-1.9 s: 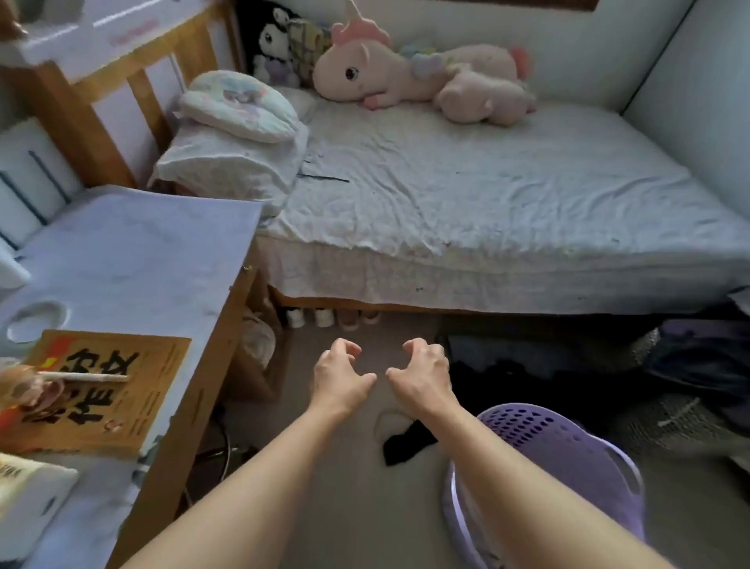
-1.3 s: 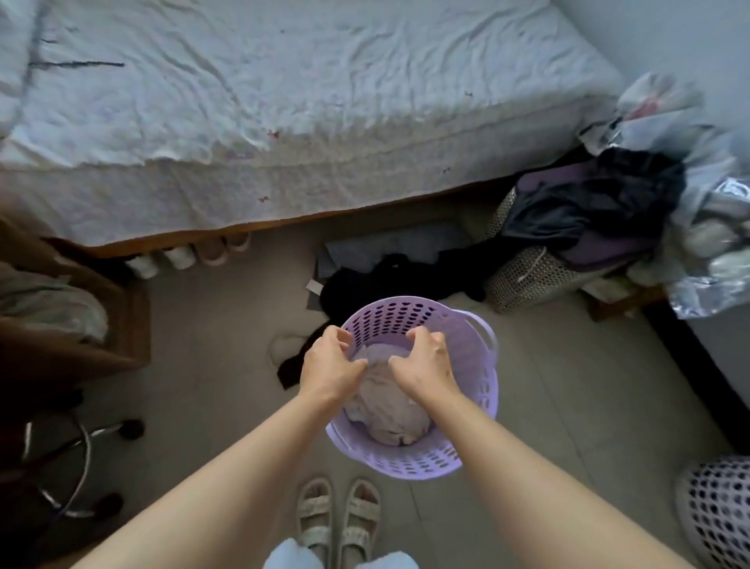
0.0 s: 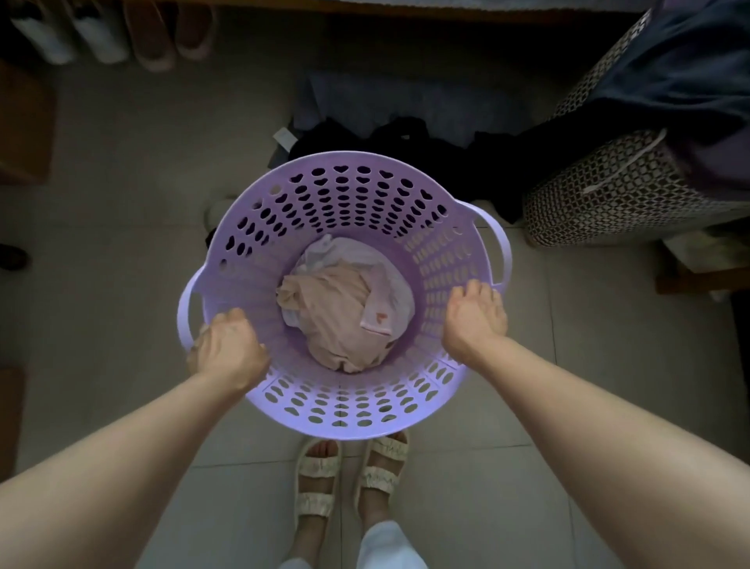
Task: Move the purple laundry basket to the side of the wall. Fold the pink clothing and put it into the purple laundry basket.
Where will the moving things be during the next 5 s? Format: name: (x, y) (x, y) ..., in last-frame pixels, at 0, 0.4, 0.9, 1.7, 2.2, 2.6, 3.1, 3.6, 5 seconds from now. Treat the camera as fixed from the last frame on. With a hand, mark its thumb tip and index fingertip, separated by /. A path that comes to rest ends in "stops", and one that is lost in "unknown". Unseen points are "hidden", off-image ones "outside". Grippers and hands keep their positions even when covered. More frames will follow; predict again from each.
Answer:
purple laundry basket: (346, 296) (347, 298) (350, 298) (578, 363) outside outside outside outside (654, 448)
left hand: (252, 344)/(234, 325) (224, 351)/(227, 343) (230, 350)/(237, 350) (441, 299)/(439, 299) (707, 358)/(692, 350) outside outside outside (451, 237)/(459, 217)
right hand: (456, 318)/(460, 293) (470, 305)/(479, 278) (475, 314)/(480, 290) (729, 475)/(739, 442) outside outside outside outside (556, 267)/(541, 254)

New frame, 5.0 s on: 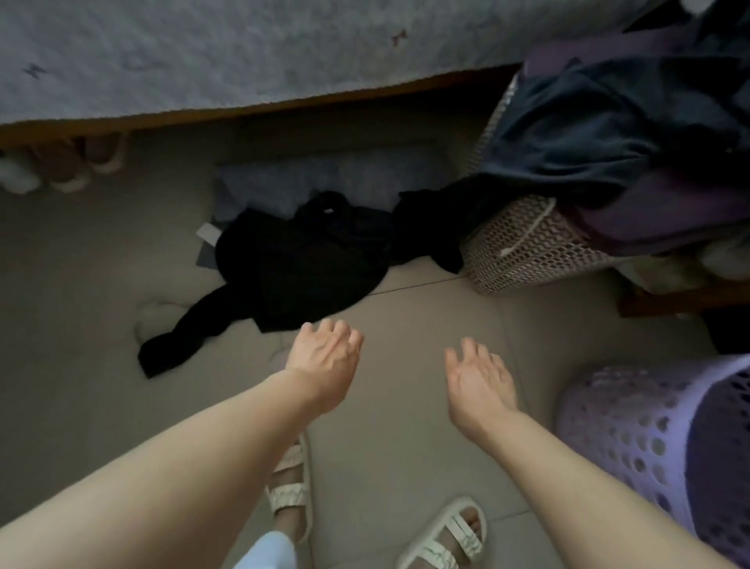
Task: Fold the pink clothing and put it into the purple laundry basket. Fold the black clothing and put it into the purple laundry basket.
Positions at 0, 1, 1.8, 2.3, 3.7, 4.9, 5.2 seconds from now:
small pink sock: hidden (295, 361) (317, 347) (442, 333) hidden hidden hidden
black collared shirt: (302, 264) (302, 264) (302, 264) (302, 264) (302, 264) (302, 264) (323, 261)
left hand: (343, 361)/(350, 333) (275, 376)/(276, 345) (285, 342)/(295, 324) (396, 308)/(414, 298) (499, 333)/(499, 304) (293, 285)/(284, 248) (308, 280)/(302, 235)
right hand: (460, 374)/(447, 354) (323, 373)/(317, 350) (340, 347)/(337, 337) (459, 352)/(472, 337) (573, 356)/(579, 333) (331, 278)/(325, 235) (338, 268)/(333, 222)

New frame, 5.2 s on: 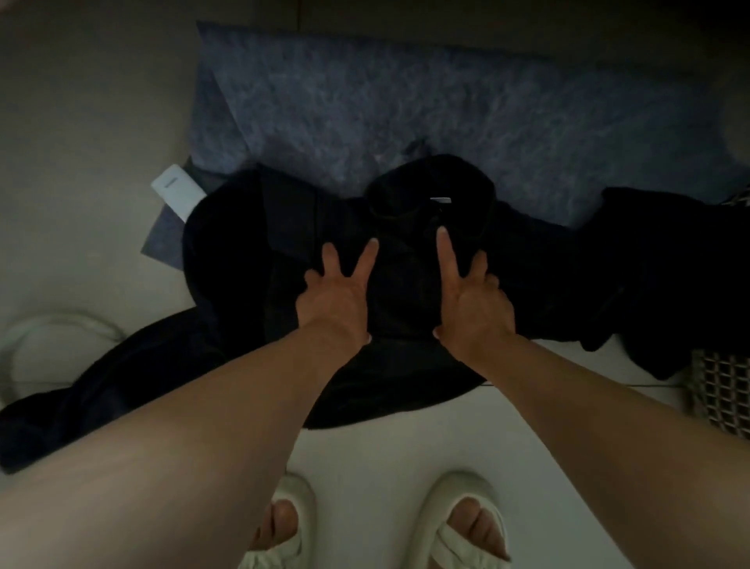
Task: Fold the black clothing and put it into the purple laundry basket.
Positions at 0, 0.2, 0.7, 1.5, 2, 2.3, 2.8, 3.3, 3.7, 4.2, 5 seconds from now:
black collared shirt: (401, 299) (400, 300) (432, 315) hidden hidden hidden hidden hidden hidden hidden hidden
left hand: (364, 336)/(369, 237) (351, 303)/(366, 253) (342, 298)/(352, 259) unknown
right hand: (430, 323)/(446, 228) (434, 315)/(434, 244) (519, 293)/(499, 263) unknown

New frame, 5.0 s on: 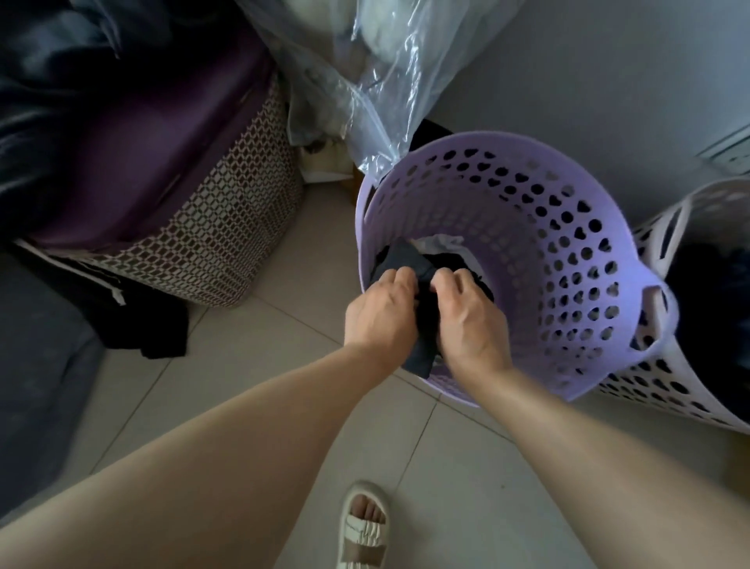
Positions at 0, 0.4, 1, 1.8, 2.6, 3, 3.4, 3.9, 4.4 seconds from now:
black collared shirt: (425, 305) (421, 297) (317, 307) stops
black drawstring trousers: (53, 76) (53, 76) (53, 76) (53, 76) (145, 172) (44, 171) (31, 103) (118, 89) (101, 188)
left hand: (411, 293)/(410, 293) (393, 291)/(382, 257) outside outside (44, 383)/(26, 366) outside outside outside outside
right hand: (446, 291)/(438, 282) (448, 299)/(458, 238) (62, 331)/(45, 277) outside (84, 326)/(90, 314) outside outside (7, 188)/outside (3, 288)/outside

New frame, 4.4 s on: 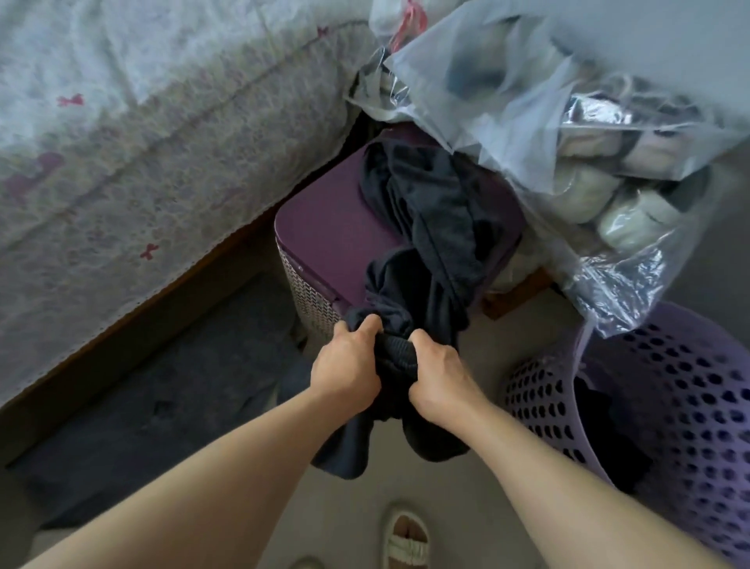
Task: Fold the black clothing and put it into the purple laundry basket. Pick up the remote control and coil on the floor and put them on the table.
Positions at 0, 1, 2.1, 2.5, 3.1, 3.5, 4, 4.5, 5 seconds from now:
black drawstring trousers: (412, 299) (701, 444) (585, 392) (601, 398) (715, 416) (741, 445) (631, 443) (631, 443) hidden
left hand: (367, 364)/(378, 333) outside (524, 404)/(507, 369) (532, 401)/(517, 367) (744, 384)/outside outside (631, 453)/(595, 422) (395, 481)/(368, 443) (107, 555)/(91, 524)
right hand: (416, 379)/(408, 351) outside (533, 375)/(529, 348) (549, 375)/(535, 367) outside outside (695, 455)/(690, 412) (462, 454)/(465, 408) (200, 489)/(218, 439)

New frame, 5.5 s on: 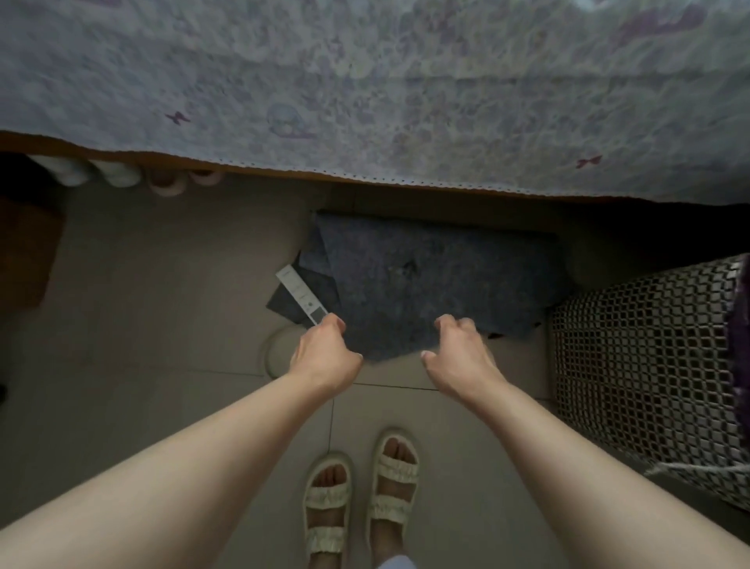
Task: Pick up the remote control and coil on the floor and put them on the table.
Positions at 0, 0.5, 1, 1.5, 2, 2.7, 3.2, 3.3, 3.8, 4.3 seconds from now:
white remote control: (302, 294) (302, 294) (302, 294) (303, 288) (275, 285) outside hidden hidden hidden hidden
cream ring-shaped coil: (287, 352) (287, 352) (287, 352) (292, 360) (250, 352) outside hidden hidden hidden hidden
left hand: (354, 348)/(340, 319) (291, 356)/(277, 334) (272, 355)/(263, 337) (259, 348)/(255, 339) (201, 345)/(204, 336) outside unknown
right hand: (423, 347)/(437, 319) (336, 349)/(342, 326) (306, 326)/(309, 301) (302, 314)/(308, 281) (270, 318)/(275, 273) outside unknown

